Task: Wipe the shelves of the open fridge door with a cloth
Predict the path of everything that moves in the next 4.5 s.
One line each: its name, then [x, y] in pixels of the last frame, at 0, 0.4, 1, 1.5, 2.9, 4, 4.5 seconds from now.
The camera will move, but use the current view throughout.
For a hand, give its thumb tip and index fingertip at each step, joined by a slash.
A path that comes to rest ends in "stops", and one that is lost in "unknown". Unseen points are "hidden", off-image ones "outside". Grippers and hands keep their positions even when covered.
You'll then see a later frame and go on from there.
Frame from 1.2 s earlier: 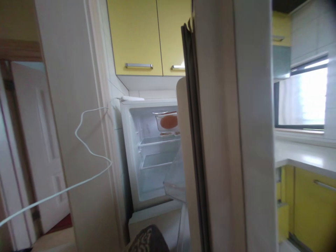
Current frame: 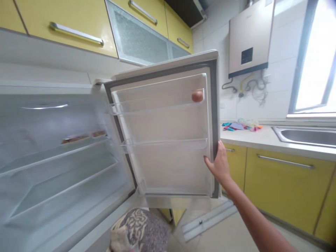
brown patterned cloth: hidden hidden [139, 209] [136, 209] [179, 186] [198, 182] [201, 179]
right hand: [206, 155]/[219, 141] [203, 147]/[211, 134] [200, 143]/[206, 131] [200, 151]/[204, 140] [197, 180]/[192, 177] [207, 170]/[204, 162] [212, 173]/[208, 167]

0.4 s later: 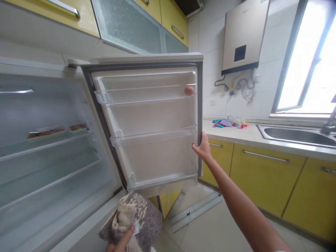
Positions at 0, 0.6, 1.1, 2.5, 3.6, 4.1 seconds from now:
brown patterned cloth: hidden [121, 212] [118, 211] [167, 184] [187, 178] [189, 176]
white fridge door with clear shelves: [150, 126] [149, 127] [152, 128] [157, 128] [155, 128] [154, 129]
right hand: [193, 144]/[202, 130] [191, 140]/[197, 127] [190, 148]/[194, 136] [185, 177]/[180, 174] [196, 166]/[193, 159] [200, 169]/[197, 163]

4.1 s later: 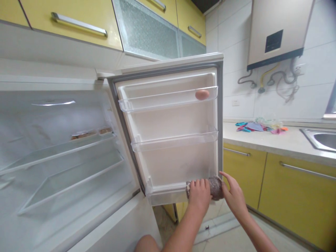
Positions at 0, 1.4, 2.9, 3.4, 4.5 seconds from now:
brown patterned cloth: [210, 188] [141, 207] [160, 209] [196, 214] [208, 219]
white fridge door with clear shelves: [171, 133] [175, 132] [177, 133] [179, 133] [174, 133]
left hand: [211, 197]/[206, 184] [136, 212]/[134, 203] [153, 210]/[159, 206] [185, 210]/[186, 206] [187, 206]/[201, 202]
right hand: [224, 182]/[219, 174] [216, 197]/[208, 190] [212, 204]/[210, 191] [214, 209]/[210, 194] [221, 196]/[213, 186]

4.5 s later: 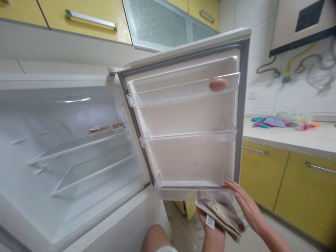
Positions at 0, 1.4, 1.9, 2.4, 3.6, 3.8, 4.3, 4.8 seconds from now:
brown patterned cloth: [219, 215] [157, 194] [183, 207] [216, 213] [220, 180] [198, 180] [169, 186] [212, 195]
white fridge door with clear shelves: [184, 127] [189, 125] [190, 127] [187, 127] [191, 127] [190, 127] [189, 128] [185, 128]
left hand: [198, 201]/[211, 198] [156, 194]/[156, 194] [171, 202]/[175, 199] [197, 202]/[204, 198] [159, 185]/[160, 183] [159, 187]/[158, 183] [157, 187]/[158, 183] [156, 187]/[157, 182]
right hand: [234, 194]/[225, 183] [232, 194]/[224, 188] [234, 195]/[226, 186] [211, 228]/[207, 227] [218, 186]/[217, 178] [203, 181]/[203, 182] [172, 188]/[171, 187] [222, 196]/[215, 194]

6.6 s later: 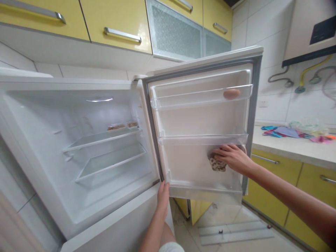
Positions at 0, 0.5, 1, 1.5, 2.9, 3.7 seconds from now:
brown patterned cloth: [220, 159] [208, 181] [218, 152] [180, 165] [199, 155] [175, 168]
right hand: [221, 160]/[216, 161] [208, 179]/[207, 181] [223, 153]/[219, 148] [186, 166]/[180, 162] [206, 155]/[207, 151] [186, 170]/[182, 165]

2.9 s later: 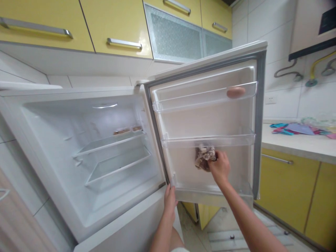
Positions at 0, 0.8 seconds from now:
brown patterned cloth: [205, 157] [181, 171]
right hand: [212, 157]/[213, 153] [192, 173]/[188, 168]

